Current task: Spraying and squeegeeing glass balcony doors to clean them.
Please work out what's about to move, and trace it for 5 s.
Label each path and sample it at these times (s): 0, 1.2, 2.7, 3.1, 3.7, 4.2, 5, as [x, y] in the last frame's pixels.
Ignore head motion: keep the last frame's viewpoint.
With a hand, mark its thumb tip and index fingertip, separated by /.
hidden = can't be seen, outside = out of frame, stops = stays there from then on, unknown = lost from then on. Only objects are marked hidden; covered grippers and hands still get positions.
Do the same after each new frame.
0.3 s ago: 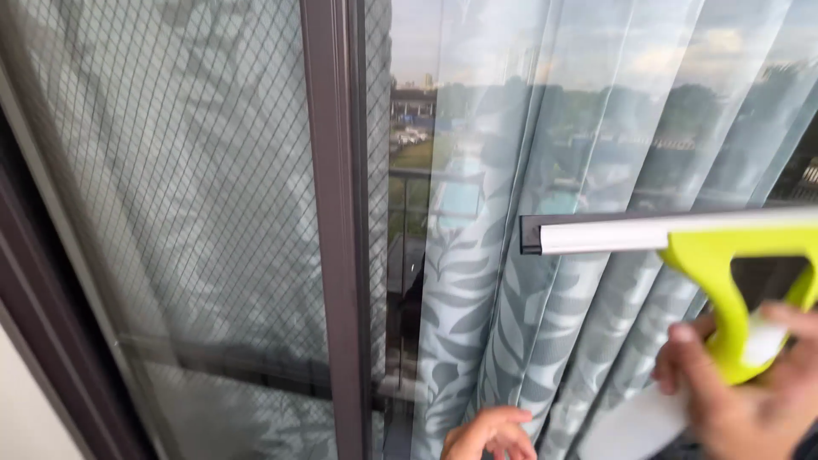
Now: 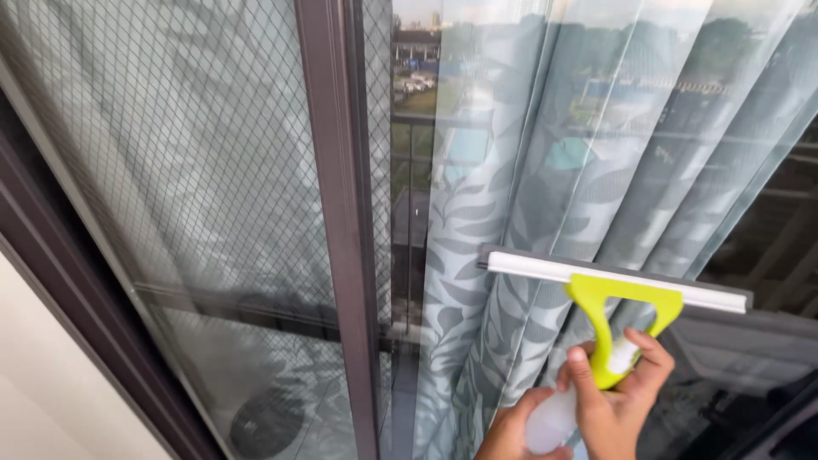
green and white spray squeegee: [606, 371] outside outside outside outside outside outside
left hand: [566, 452]/[551, 392] outside/[543, 445] outside outside outside outside outside
right hand: [578, 355]/[637, 333] [635, 448]/outside outside outside outside outside outside

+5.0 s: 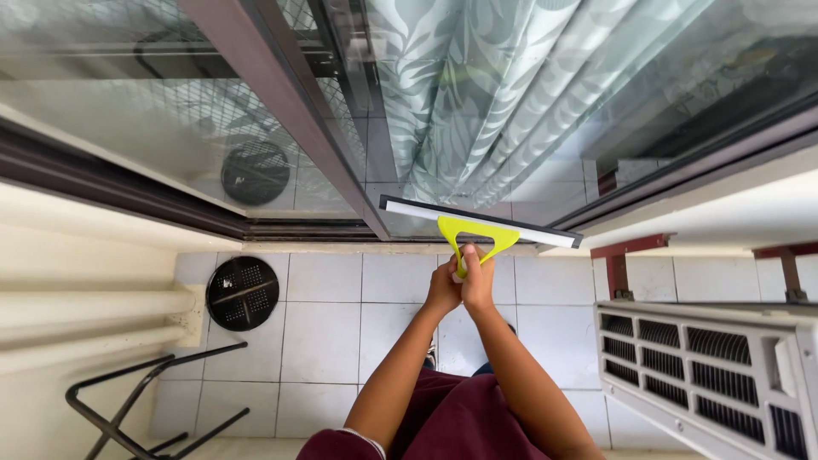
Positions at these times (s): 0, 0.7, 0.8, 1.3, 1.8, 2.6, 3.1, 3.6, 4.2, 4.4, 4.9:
green and white spray squeegee: [463, 266] [448, 260] [447, 262] [445, 263] [442, 263] [446, 258] [451, 267] [465, 280] [535, 299] [549, 303] [569, 306]
left hand: [471, 276]/[467, 266] [461, 268]/[448, 263] [460, 269]/[447, 264] [450, 271]/[440, 259] [454, 268]/[445, 252] [461, 263]/[456, 254] [466, 279]/[460, 273] [477, 290]/[473, 280] [535, 313]/[531, 302] [547, 319]/[543, 307] [563, 316]/[555, 306]
right hand: [471, 246]/[457, 261] [456, 256]/[459, 241] [454, 257]/[454, 240] [452, 261]/[461, 248] [452, 253]/[430, 257] [452, 240]/[435, 257] [452, 253]/[441, 272] [474, 263]/[458, 281] [561, 284]/[537, 293] [581, 290]/[553, 295] [605, 296]/[566, 303]

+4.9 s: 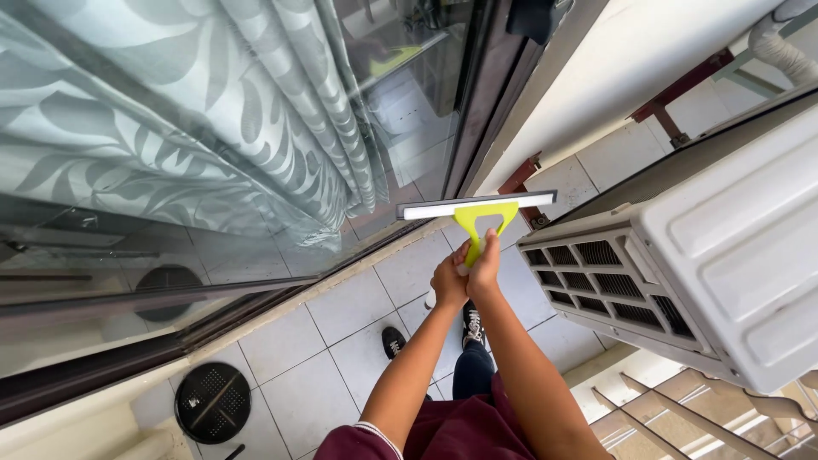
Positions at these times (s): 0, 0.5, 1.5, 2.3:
green and white spray squeegee: [474, 252] [472, 254] [409, 296] [356, 332]
left hand: [477, 262]/[469, 257] [443, 294]/[441, 262] [370, 336]/[360, 325] [349, 385]/[335, 385]
right hand: [492, 229]/[468, 252] [499, 232]/[471, 252] [425, 281]/[407, 292] [366, 302]/[351, 326]

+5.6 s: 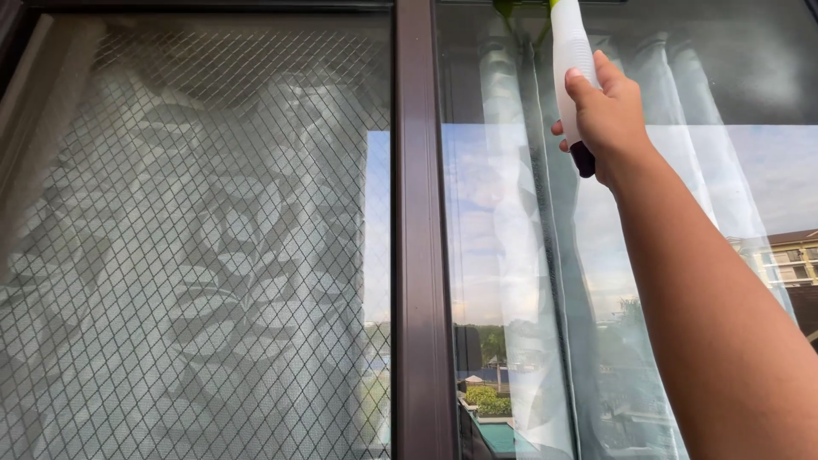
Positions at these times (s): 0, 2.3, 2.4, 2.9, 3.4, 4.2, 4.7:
green and white spray squeegee: [565, 15] [587, 103] [594, 96] [619, 136] [595, 175] [592, 218] [591, 281]
right hand: [573, 74]/[595, 50] [585, 177]/[609, 131] [589, 182]/[614, 134] [600, 258]/[639, 198] [589, 311]/[628, 247] [587, 383]/[638, 299] outside/[644, 375]

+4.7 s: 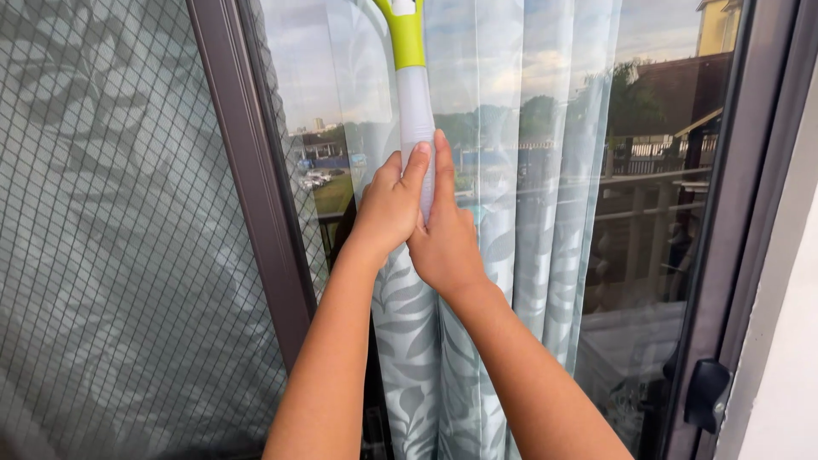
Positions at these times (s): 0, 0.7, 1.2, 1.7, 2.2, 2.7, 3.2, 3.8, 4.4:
green and white spray squeegee: [409, 45] [433, 260] [444, 379] [454, 452] outside outside outside outside outside
left hand: [423, 144]/[423, 169] [439, 337]/[438, 335] [448, 438]/[447, 430] outside outside outside outside outside outside
right hand: [410, 211]/[449, 134] [425, 382]/[463, 327] outside/[466, 425] outside outside outside outside outside outside

